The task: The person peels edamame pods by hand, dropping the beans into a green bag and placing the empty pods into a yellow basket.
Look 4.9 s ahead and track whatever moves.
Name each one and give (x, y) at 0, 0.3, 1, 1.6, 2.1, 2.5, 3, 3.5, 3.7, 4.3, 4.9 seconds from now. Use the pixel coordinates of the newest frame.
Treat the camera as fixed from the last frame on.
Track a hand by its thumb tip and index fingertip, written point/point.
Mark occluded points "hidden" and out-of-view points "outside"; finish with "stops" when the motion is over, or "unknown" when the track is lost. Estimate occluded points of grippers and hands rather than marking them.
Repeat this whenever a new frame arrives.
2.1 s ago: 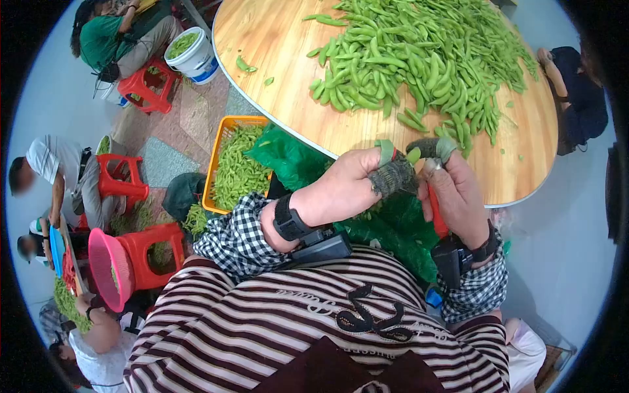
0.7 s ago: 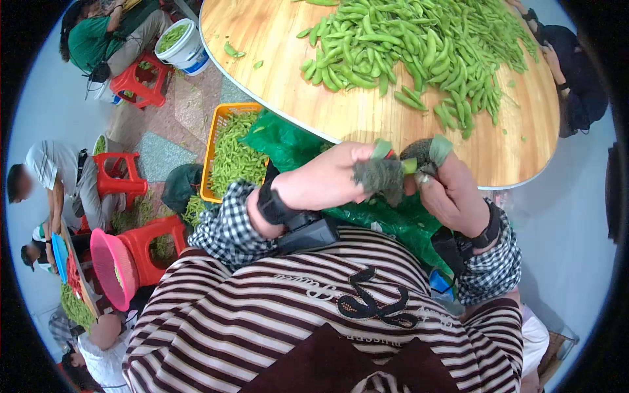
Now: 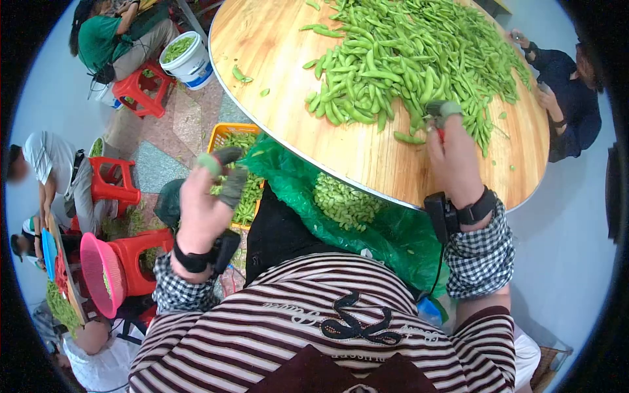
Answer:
small red-handled knife: (438, 131) (420, 205) (412, 229) (411, 237) (399, 246) (395, 229) (387, 227) (398, 235) (394, 233) (423, 191) (418, 207)
green edamame pod: hidden (394, 159) (392, 179) (403, 194) (384, 204) (370, 224) (371, 228) (370, 226) (368, 224) hidden hidden
green edamame pod: (409, 139) (409, 139) (409, 139) (409, 139) (409, 139) (409, 139) (409, 139) (409, 139) (409, 139) (409, 139) (398, 161)
left hand: (240, 174)/(236, 157) (395, 186)/(410, 162) (383, 200)/(384, 195) (386, 216)/(391, 214) (374, 218)/(381, 215) (359, 242)/(362, 229) (339, 242)/(347, 232) (359, 238)/(368, 228) (356, 238)/(365, 228) (238, 198)/(233, 185) (373, 201)/(379, 157)
right hand: (432, 129)/(438, 124) (410, 169)/(415, 148) (406, 196)/(395, 185) (404, 199)/(396, 184) (387, 214)/(381, 204) (372, 231)/(378, 211) (373, 228)/(373, 208) (386, 231)/(374, 210) (376, 233)/(372, 212) (410, 189)/(409, 171) (413, 151)/(412, 131)

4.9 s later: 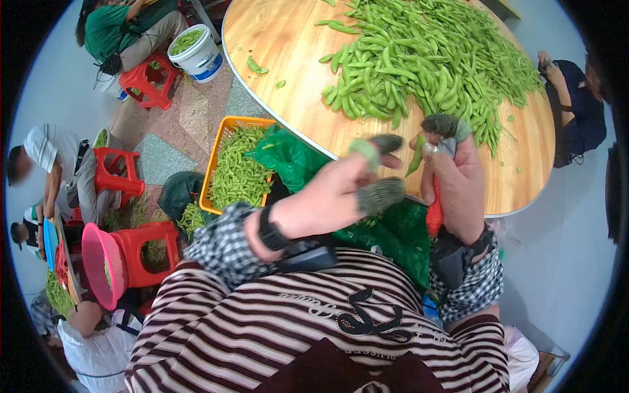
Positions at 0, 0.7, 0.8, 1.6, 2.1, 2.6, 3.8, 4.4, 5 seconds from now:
small red-handled knife: (434, 201) (431, 225) (430, 227) (418, 240) (417, 243) (410, 244) (414, 225) (464, 183) (435, 199)
green edamame pod: (417, 155) (412, 182) (414, 187) (405, 200) (407, 199) (395, 198) (396, 214) (355, 184) hidden
green edamame pod: hidden (440, 143) (440, 143) (440, 143) (440, 143) (440, 143) (440, 143) (440, 143) (400, 168)
left hand: (391, 194)/(397, 151) (392, 208)/(393, 201) (383, 209)/(389, 199) (374, 221)/(384, 205) (392, 217)/(392, 208) (387, 216)/(388, 226) (386, 216)/(401, 203) (344, 192)/(355, 184) (396, 199)/(411, 185)
right hand: (432, 146)/(430, 127) (423, 196)/(411, 186) (423, 199)/(411, 190) (411, 207)/(401, 196) (411, 204)/(404, 199) (402, 209)/(395, 204) (403, 221)/(410, 214) (453, 180)/(460, 172) (420, 188)/(418, 165)

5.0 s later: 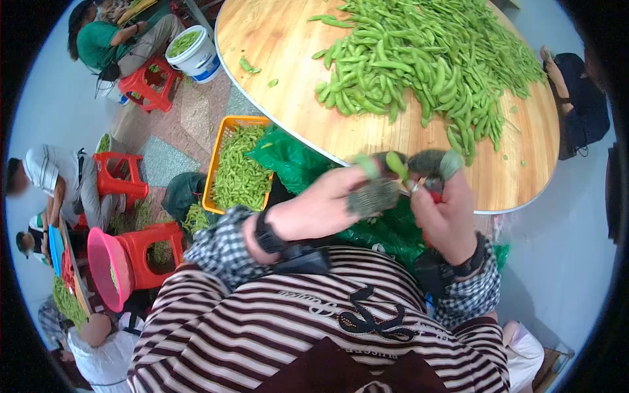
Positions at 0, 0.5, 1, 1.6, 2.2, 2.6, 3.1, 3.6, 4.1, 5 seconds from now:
small red-handled knife: (433, 197) (422, 224) (415, 231) (417, 240) (418, 250) (418, 221) (468, 179) (451, 202) (429, 229) (425, 232)
green edamame pod: (397, 165) (399, 176) (401, 185) (393, 214) (393, 226) (385, 212) hidden hidden hidden hidden
left hand: (390, 199)/(407, 183) (393, 195)/(399, 185) (394, 203)/(390, 196) (377, 209)/(381, 215) (386, 236)/(396, 229) (373, 222)/(380, 211) (222, 173)/(217, 154) (389, 196)/(398, 171) (403, 199)/(405, 202) (407, 207)/(410, 204)
right hand: (417, 186)/(415, 162) (420, 192)/(411, 176) (411, 196)/(402, 183) (404, 215)/(387, 196) (395, 232)/(385, 206) (399, 219)/(397, 197) (462, 173)/(464, 157) (440, 191)/(439, 167) (429, 200)/(418, 182) (419, 197)/(412, 186)

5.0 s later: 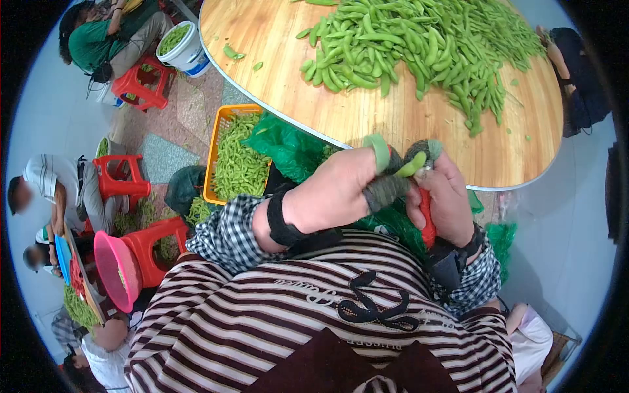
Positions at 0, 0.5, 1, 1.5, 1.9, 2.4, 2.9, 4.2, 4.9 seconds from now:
small red-handled knife: (426, 211) (416, 195) (458, 168) (489, 147) (481, 106) (463, 126) (478, 115) (422, 213) (412, 193)
green edamame pod: (412, 165) (389, 171) (379, 199) hidden hidden hidden hidden hidden hidden
green edamame pod: hidden hidden hidden hidden hidden hidden (399, 70) (408, 161) (383, 182)
left hand: (403, 185)/(406, 181) (377, 187)/(374, 179) (354, 218)/(360, 205) (238, 171)/(228, 159) (234, 150)/(224, 130) (422, 139)/(430, 112) (405, 89)/(415, 91) (388, 181)/(388, 165) (376, 190)/(374, 186)
right hand: (417, 173)/(409, 162) (395, 183)/(401, 165) (390, 199)/(395, 184) (481, 142)/(488, 133) (474, 103)/(481, 97) (444, 115)/(452, 89) (467, 109)/(472, 93) (413, 173)/(401, 157) (391, 184)/(398, 165)

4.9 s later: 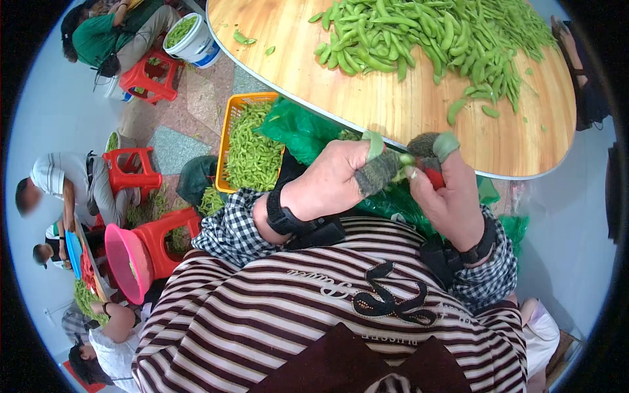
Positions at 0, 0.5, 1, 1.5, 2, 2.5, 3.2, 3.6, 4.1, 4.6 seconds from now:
small red-handled knife: (432, 178) (419, 176) (424, 213) (440, 197) (458, 179) (456, 196) (445, 204) (443, 204) (443, 205) (432, 180)
green edamame pod: (403, 166) (388, 176) hidden hidden hidden hidden hidden hidden hidden hidden
green edamame pod: (454, 110) (454, 110) (454, 110) (456, 107) (435, 162) (439, 141) (439, 154) (432, 147) (420, 153) (421, 164)
left hand: (396, 175)/(394, 171) (384, 185)/(378, 180) (387, 191)/(389, 184) (236, 167)/(222, 174) (411, 172)/(417, 146) (424, 159)/(424, 173) (418, 159)/(432, 173) (411, 171)/(414, 149) (397, 137)/(407, 152) (416, 158)/(419, 161)
right hand: (412, 169)/(418, 149) (411, 184)/(420, 169) (398, 187)/(397, 174) (462, 118)/(470, 109) (454, 175)/(449, 144) (455, 162)/(439, 137) (440, 161)/(430, 144) (436, 157)/(426, 151) (433, 162)/(422, 156) (418, 176)/(426, 157)

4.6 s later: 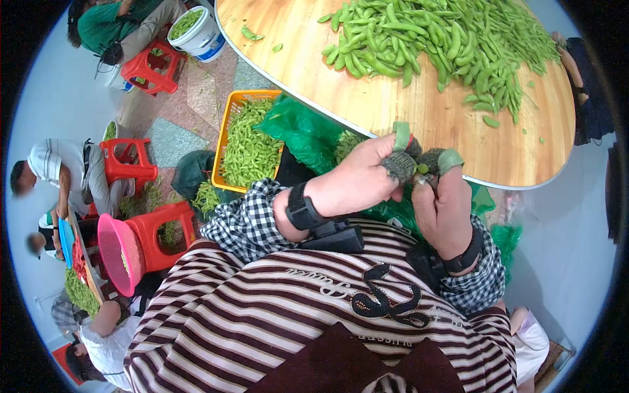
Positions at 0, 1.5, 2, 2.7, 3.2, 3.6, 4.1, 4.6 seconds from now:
small red-handled knife: (432, 185) (444, 214) (440, 192) (444, 187) (448, 184) (430, 185) (487, 155) hidden
green edamame pod: (422, 169) (432, 169) (429, 171) (427, 181) (430, 169) (414, 177) hidden hidden
left hand: (417, 163)/(420, 166) (428, 178)/(431, 177) (424, 179)/(431, 177) (418, 162)/(429, 173) (417, 180)/(424, 174) (400, 194)/(408, 173) (291, 149)/(296, 126) (259, 146)/(253, 140)
right hand: (418, 180)/(428, 162) (440, 185)/(440, 168) (441, 185)/(431, 164) (435, 186)/(427, 159) (429, 180)/(428, 157) (420, 188)/(427, 166) (477, 155)/(483, 141) (499, 123)/(506, 120)

